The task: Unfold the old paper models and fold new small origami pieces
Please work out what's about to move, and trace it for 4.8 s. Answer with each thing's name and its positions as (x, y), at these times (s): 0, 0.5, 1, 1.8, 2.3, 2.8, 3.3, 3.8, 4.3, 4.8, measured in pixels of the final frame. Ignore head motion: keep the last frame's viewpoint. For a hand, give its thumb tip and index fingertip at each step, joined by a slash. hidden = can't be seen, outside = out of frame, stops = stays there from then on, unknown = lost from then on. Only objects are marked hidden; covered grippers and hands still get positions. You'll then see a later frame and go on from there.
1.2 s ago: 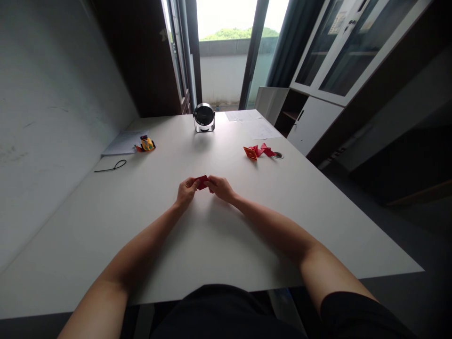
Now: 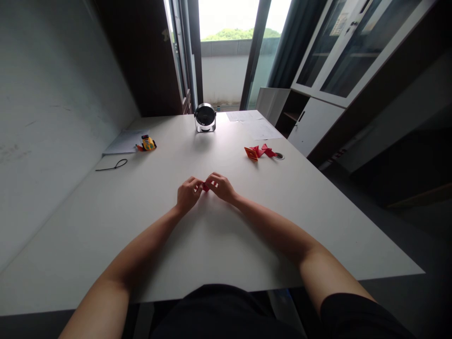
left hand: (203, 185)/(205, 187) (202, 186)/(204, 189) (187, 175)/(187, 177) (191, 177)/(192, 178) (191, 176)/(191, 178) (199, 179)/(197, 179) (197, 182)/(201, 180) (204, 188)/(203, 190) (204, 188)/(203, 191) (200, 186)/(198, 190)
right hand: (207, 183)/(206, 186) (208, 184)/(208, 186) (216, 179)/(214, 179) (207, 187)/(203, 177) (207, 185)/(210, 184) (207, 185)/(209, 185) (209, 184)/(207, 177) (208, 185)/(209, 186) (207, 187)/(209, 189) (212, 183)/(215, 185)

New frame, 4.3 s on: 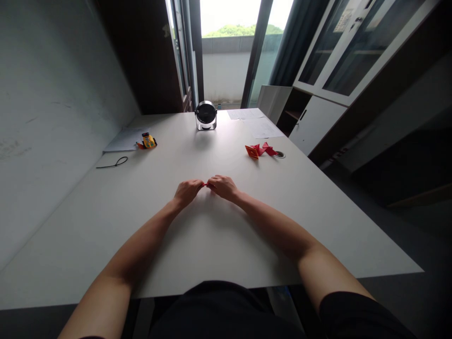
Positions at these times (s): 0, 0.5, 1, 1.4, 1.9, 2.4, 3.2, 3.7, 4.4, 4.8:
red paper boat: (206, 185) (205, 182) (205, 179) (203, 178) (216, 166) (252, 156) stops
left hand: (205, 186)/(204, 189) (200, 184)/(198, 188) (198, 182)/(199, 181) (194, 176)/(195, 177) (191, 175)/(192, 172) (193, 179)/(195, 174) (195, 180)/(197, 175) (196, 182)/(199, 181) (200, 187)/(200, 177) (201, 188)/(198, 174)
right hand: (207, 186)/(209, 188) (212, 182)/(215, 184) (214, 178)/(214, 180) (215, 179)/(214, 180) (227, 169)/(226, 171) (256, 161)/(257, 160) (258, 157)/(258, 156) (225, 175)/(226, 177) (216, 180)/(214, 169) (211, 188)/(209, 174)

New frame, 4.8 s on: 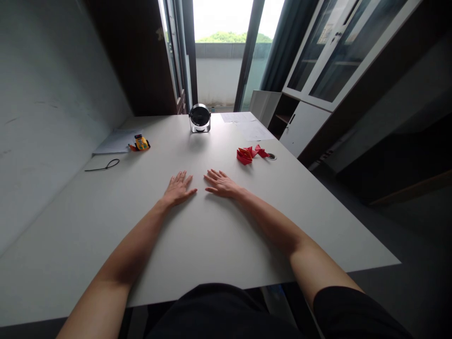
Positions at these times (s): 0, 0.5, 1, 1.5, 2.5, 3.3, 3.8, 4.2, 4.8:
red paper boat: (244, 160) (244, 160) (244, 160) (244, 160) (236, 160) (201, 194) stops
orange paper boat: (244, 153) (244, 153) (244, 153) (240, 154) (233, 155) (184, 167) (195, 168) (185, 179) (185, 179)
red origami model: (261, 152) (261, 152) (261, 152) (261, 152) (244, 151) (209, 150) (199, 162) (182, 172) (189, 177)
red origami model: (249, 151) (249, 151) (249, 151) (249, 151) (235, 150) (201, 169) stops

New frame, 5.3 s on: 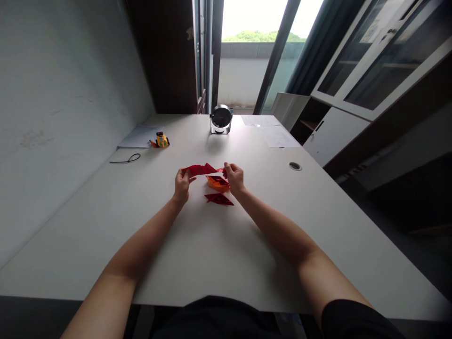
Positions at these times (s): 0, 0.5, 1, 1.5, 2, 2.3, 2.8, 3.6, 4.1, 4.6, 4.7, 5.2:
red origami model: (202, 169) (193, 178) (206, 178) (212, 179) (205, 175) (209, 178) (209, 175) (209, 177) (208, 176) (207, 180) (208, 177) (211, 177)
left hand: (190, 170)/(190, 171) (189, 169)/(188, 172) (196, 172)/(194, 172) (211, 182)/(209, 177) (203, 174)/(207, 174) (204, 174)/(209, 173) (203, 174)/(208, 171) (203, 176)/(203, 171) (209, 180)/(208, 173) (210, 176)/(212, 176) (208, 174)/(210, 174) (199, 174)/(201, 175)
right hand: (225, 162)/(225, 172) (213, 171)/(210, 173) (207, 184)/(207, 185) (209, 181)/(208, 180) (209, 175)/(209, 172) (213, 172)/(210, 168) (214, 173)/(215, 174) (217, 177)/(219, 177) (218, 175)/(219, 176) (214, 173)/(215, 175) (216, 171)/(218, 172) (220, 164)/(221, 163)

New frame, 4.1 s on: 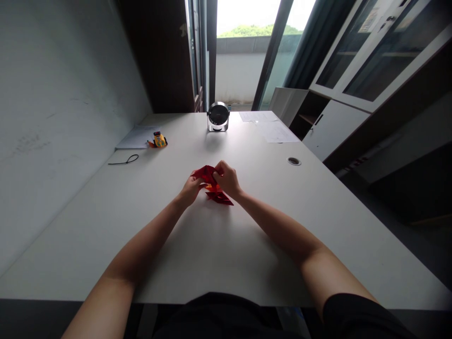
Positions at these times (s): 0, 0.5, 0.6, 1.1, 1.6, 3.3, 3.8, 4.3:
red origami model: (206, 174) (204, 178) (206, 175) (209, 175) (205, 177) (208, 173) (201, 166) (191, 167)
left hand: (207, 179)/(206, 172) (208, 175)/(211, 174) (205, 173)/(208, 173) (197, 172)/(199, 174) (193, 169)/(196, 168) (194, 176)/(201, 171) (180, 166)/(184, 161) unknown
right hand: (216, 173)/(217, 174) (212, 172)/(213, 174) (214, 169)/(216, 170) (218, 162)/(219, 161) (218, 168)/(213, 168) (218, 164)/(218, 160) (227, 157)/(228, 164) (228, 170)/(225, 169)

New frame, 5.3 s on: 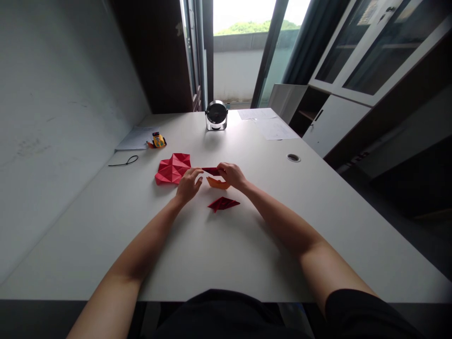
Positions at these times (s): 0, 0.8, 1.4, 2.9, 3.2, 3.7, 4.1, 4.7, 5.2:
red origami model: (211, 171) (207, 176) (204, 175) (204, 167) (201, 173) (203, 180) (203, 179) (207, 176) (207, 175)
left hand: (203, 179)/(206, 173) (200, 177)/(202, 178) (197, 176)/(196, 176) (185, 167)/(186, 169) (190, 169)/(189, 172) (196, 170)/(198, 171) (200, 173)/(202, 173) (206, 177)/(204, 173) (208, 180)/(205, 172)
right hand: (220, 171)/(217, 173) (214, 172)/(211, 173) (215, 177)/(210, 176) (224, 167)/(218, 168) (222, 167)/(218, 168) (211, 173)/(211, 178) (203, 174)/(202, 172) (206, 171)/(207, 173) (213, 174)/(213, 169)

